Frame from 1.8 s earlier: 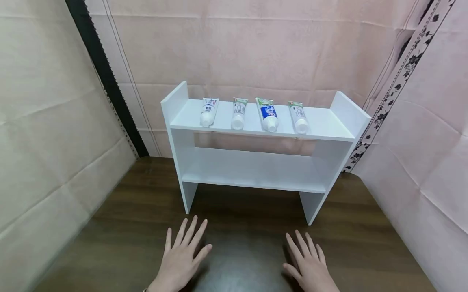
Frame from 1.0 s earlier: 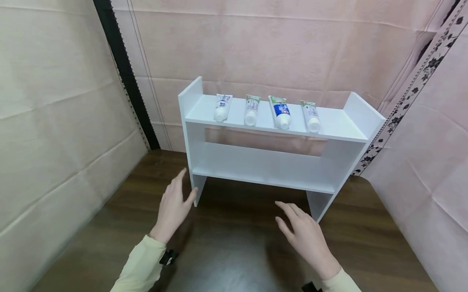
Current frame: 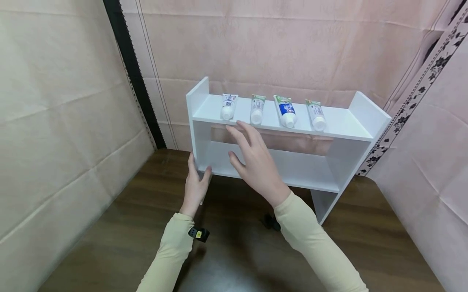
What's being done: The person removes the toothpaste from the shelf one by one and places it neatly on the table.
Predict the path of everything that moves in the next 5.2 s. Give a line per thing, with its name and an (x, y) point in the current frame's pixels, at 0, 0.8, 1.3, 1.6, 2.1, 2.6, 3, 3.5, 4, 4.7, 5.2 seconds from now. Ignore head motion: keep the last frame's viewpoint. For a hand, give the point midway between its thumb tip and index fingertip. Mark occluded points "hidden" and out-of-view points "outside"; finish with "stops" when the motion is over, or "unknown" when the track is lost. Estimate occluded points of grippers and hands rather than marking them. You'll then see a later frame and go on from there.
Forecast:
white toothpaste tube with blue lettering: (228, 106) (228, 105) (224, 115) (223, 114) (224, 116) (226, 124) (230, 136) (239, 151) (245, 172) (249, 199) (246, 212)
right hand: (227, 140) (222, 118) (218, 119) (219, 119) (223, 125) (228, 138) (233, 149) (245, 165) (251, 184) (254, 206) (248, 214)

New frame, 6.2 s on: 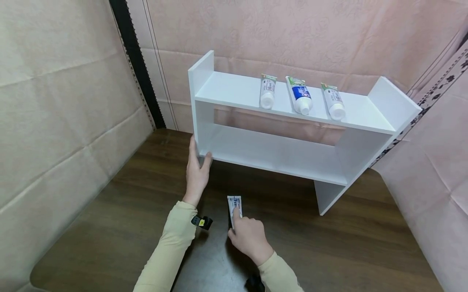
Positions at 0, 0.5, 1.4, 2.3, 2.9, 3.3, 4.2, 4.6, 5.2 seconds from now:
white toothpaste tube with blue lettering: (235, 209) (232, 213) (231, 220) stops
slim white and green toothpaste tube: (268, 91) (268, 91) (268, 91) (268, 91) (268, 91) (266, 90) (263, 95) (264, 99) (266, 102)
right hand: (231, 223) (226, 232) (226, 226) (255, 156) (256, 106) (257, 99) (260, 96) (259, 101) (266, 107)

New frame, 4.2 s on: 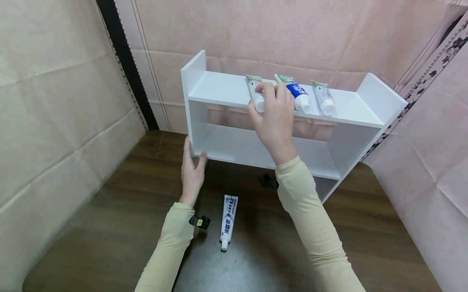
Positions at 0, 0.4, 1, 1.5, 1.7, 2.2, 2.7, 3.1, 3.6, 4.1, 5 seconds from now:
slim white and green toothpaste tube: (256, 93) (257, 97) (258, 100) (259, 102) (260, 107) (260, 136) (249, 182) (251, 191) (266, 203) (269, 204) (264, 207)
right hand: (253, 95) (253, 99) (259, 105) (262, 114) (262, 120) (266, 154) (257, 192) (256, 197) (267, 202) (269, 206) (262, 219)

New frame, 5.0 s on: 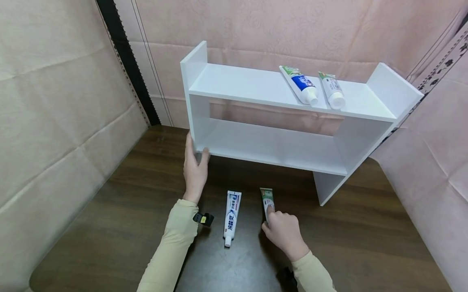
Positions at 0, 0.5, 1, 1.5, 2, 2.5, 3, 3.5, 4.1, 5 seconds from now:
slim white and green toothpaste tube: (268, 204) (268, 206) (267, 208) (271, 214) stops
blue and green toothpaste tube: (300, 84) (300, 84) (300, 84) (300, 84) (300, 84) (300, 84) (300, 84) (299, 83) (302, 89) (309, 96)
right hand: (266, 216) (264, 221) (264, 222) (270, 207) (298, 159) (312, 115) (310, 97) (300, 91) (305, 93) (312, 106)

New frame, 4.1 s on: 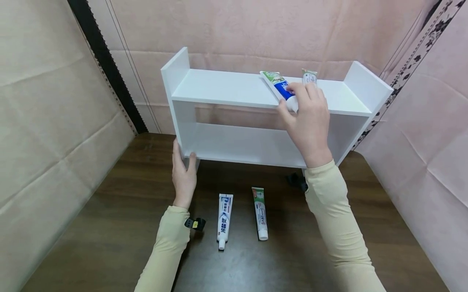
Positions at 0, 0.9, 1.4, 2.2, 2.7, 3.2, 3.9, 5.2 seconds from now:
blue and green toothpaste tube: (282, 89) (288, 96) (291, 103) (294, 139) (281, 171) (272, 183) (285, 194) (286, 204)
right hand: (284, 93) (292, 106) (294, 117) (297, 158) (290, 185) (281, 192) (291, 193) (286, 213)

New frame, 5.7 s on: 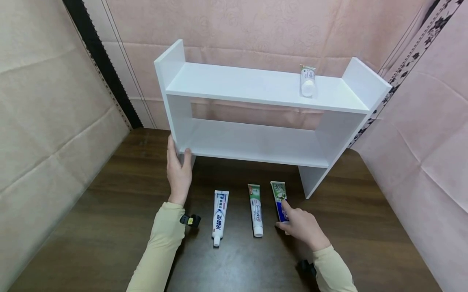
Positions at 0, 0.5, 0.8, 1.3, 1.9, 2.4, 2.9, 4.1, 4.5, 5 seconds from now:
slim white and green toothpaste tube: (307, 81) (307, 81) (307, 81) (307, 81) (307, 81) (307, 80) (309, 83) (314, 94) (315, 95) (315, 101)
right hand: (278, 214) (278, 214) (280, 213) (290, 168) (318, 97) (304, 79) (301, 84) (318, 104) (319, 102) (321, 116)

